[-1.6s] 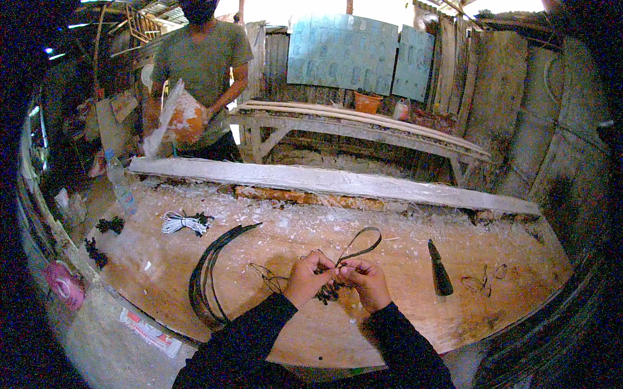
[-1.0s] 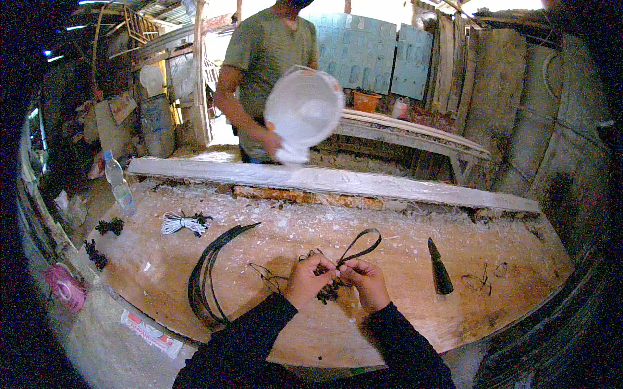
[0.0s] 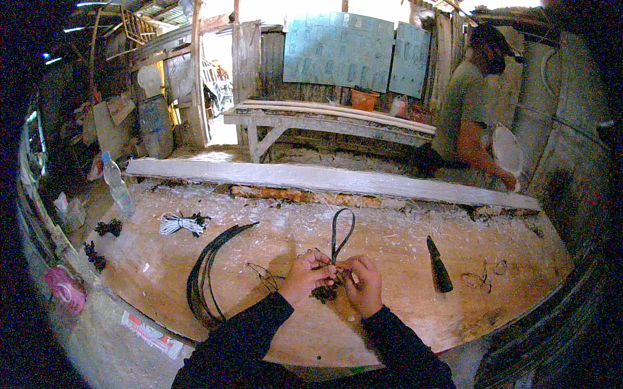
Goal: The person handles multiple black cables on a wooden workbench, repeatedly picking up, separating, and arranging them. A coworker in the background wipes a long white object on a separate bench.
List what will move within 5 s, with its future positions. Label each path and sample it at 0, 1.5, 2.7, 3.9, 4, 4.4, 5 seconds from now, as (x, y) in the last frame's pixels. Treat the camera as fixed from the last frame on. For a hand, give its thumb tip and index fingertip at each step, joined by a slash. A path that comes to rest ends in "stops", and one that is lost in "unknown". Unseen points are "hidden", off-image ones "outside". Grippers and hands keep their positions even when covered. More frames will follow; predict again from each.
black looped cord: (342, 235) (339, 265) (351, 262) (339, 264) stops

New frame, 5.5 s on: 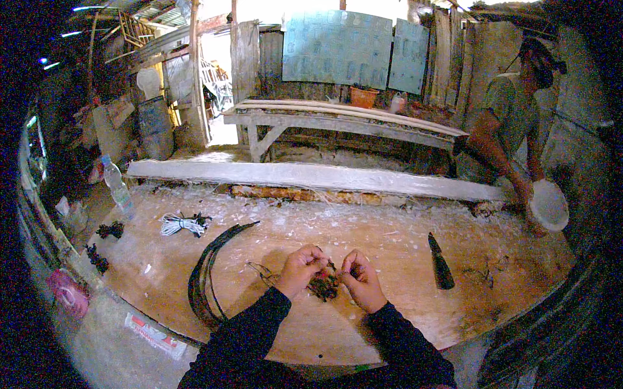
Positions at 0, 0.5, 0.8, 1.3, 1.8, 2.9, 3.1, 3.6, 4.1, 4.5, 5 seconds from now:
black looped cord: (332, 266) (340, 271) (338, 276) (342, 290) (340, 271) (342, 256) (337, 258) (335, 249) (351, 272) (339, 255) (323, 261)
left hand: (327, 260)/(325, 259) (340, 275)/(343, 271) (338, 282)/(339, 276) (335, 300)/(334, 304) (326, 268)/(332, 267) (318, 256)/(323, 253) (315, 255)/(319, 250) (323, 257)/(318, 243) (340, 293)/(347, 265) (316, 254)/(312, 251) (309, 253)/(307, 246)
right hand: (339, 272)/(347, 270) (344, 272)/(350, 265) (340, 274)/(342, 270) (346, 292)/(350, 284) (358, 261)/(353, 254) (365, 255)/(356, 247) (367, 259)/(357, 249) (350, 268)/(353, 252) (361, 257)/(363, 247) (358, 258)/(361, 257) (342, 276)/(335, 278)

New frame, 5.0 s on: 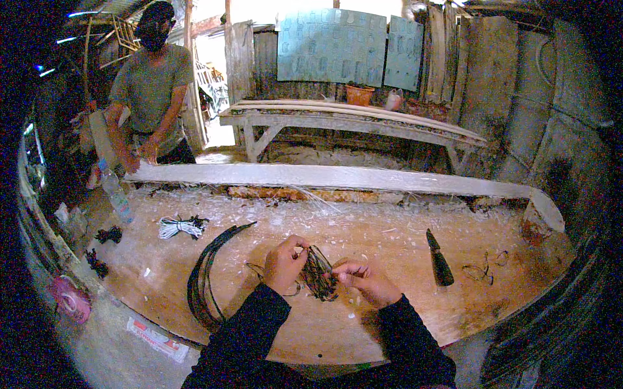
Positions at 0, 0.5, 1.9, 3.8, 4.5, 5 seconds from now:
black looped cord: (320, 261) (322, 267) (341, 258) (349, 273) (340, 256) (310, 266)
left hand: (306, 253)/(305, 246) (311, 254)/(309, 247) (325, 267)/(323, 258) (342, 288)/(343, 265) (321, 259)/(316, 249) (307, 250)/(303, 243)
right hand: (340, 275)/(333, 277) (336, 287)/(333, 284) (358, 251)/(359, 245) (354, 262)/(361, 262) (356, 254)/(355, 248) (323, 292)/(317, 291)

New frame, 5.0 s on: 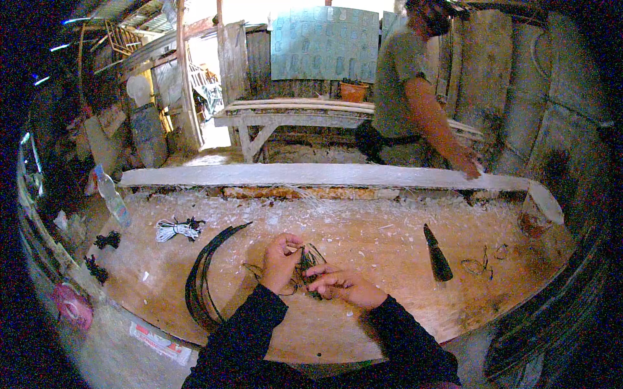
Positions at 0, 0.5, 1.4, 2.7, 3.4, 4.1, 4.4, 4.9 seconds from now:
black looped cord: (307, 265) (317, 266) (335, 258) (305, 267) (322, 263) (346, 268) (343, 258) (306, 266)
left hand: (303, 248)/(300, 242) (313, 260)/(309, 241) (327, 265)/(322, 246) (297, 245)/(296, 240) (317, 260)/(316, 244) (334, 287)/(339, 273) (329, 278)/(326, 273) (297, 248)/(295, 241)
right hand: (320, 291)/(314, 290) (324, 298)/(327, 294) (339, 264)/(349, 265) (322, 287)/(318, 285) (326, 285)/(334, 283) (353, 249)/(351, 243) (354, 248)/(354, 244) (321, 286)/(314, 284)

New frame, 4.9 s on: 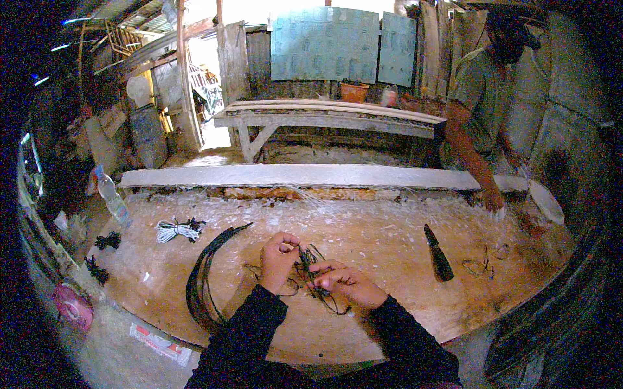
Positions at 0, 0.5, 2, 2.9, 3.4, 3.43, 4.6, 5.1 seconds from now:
black looped cord: (308, 266) (317, 266) (352, 266) (307, 267) (314, 267) (314, 267) (340, 261) (353, 266)
left hand: (298, 249)/(297, 242) (308, 256)/(309, 250) (350, 298)/(350, 279) (301, 247)/(297, 245) (308, 251)/(306, 251) (309, 252)/(307, 251) (339, 275)/(332, 251) (347, 289)/(347, 271)
right hand: (323, 287)/(315, 284) (327, 291)/(326, 288) (360, 256)/(351, 245) (318, 295)/(311, 289) (318, 300)/(316, 292) (318, 300)/(316, 292) (350, 257)/(352, 256) (358, 247)/(356, 243)

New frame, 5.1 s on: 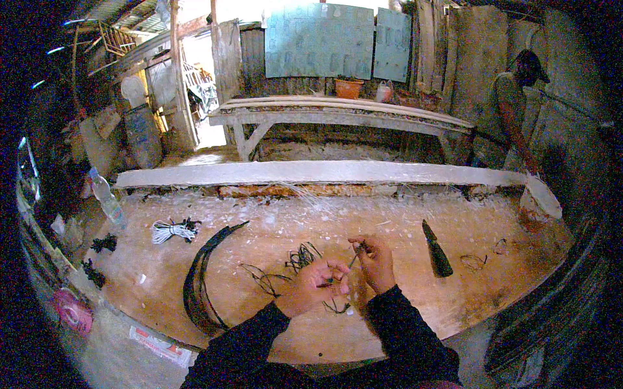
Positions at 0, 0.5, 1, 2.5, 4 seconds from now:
black looped cord: (350, 264) (308, 261) (313, 265) (343, 258) (312, 265)
left hand: (345, 287)/(345, 269) (301, 243)/(297, 237) (308, 253)/(307, 250) (335, 281)/(321, 282) (303, 249)/(302, 251)
right hand: (355, 244)/(354, 240) (324, 279)/(324, 276) (318, 295)/(318, 291) (356, 243)/(359, 243) (325, 292)/(322, 287)

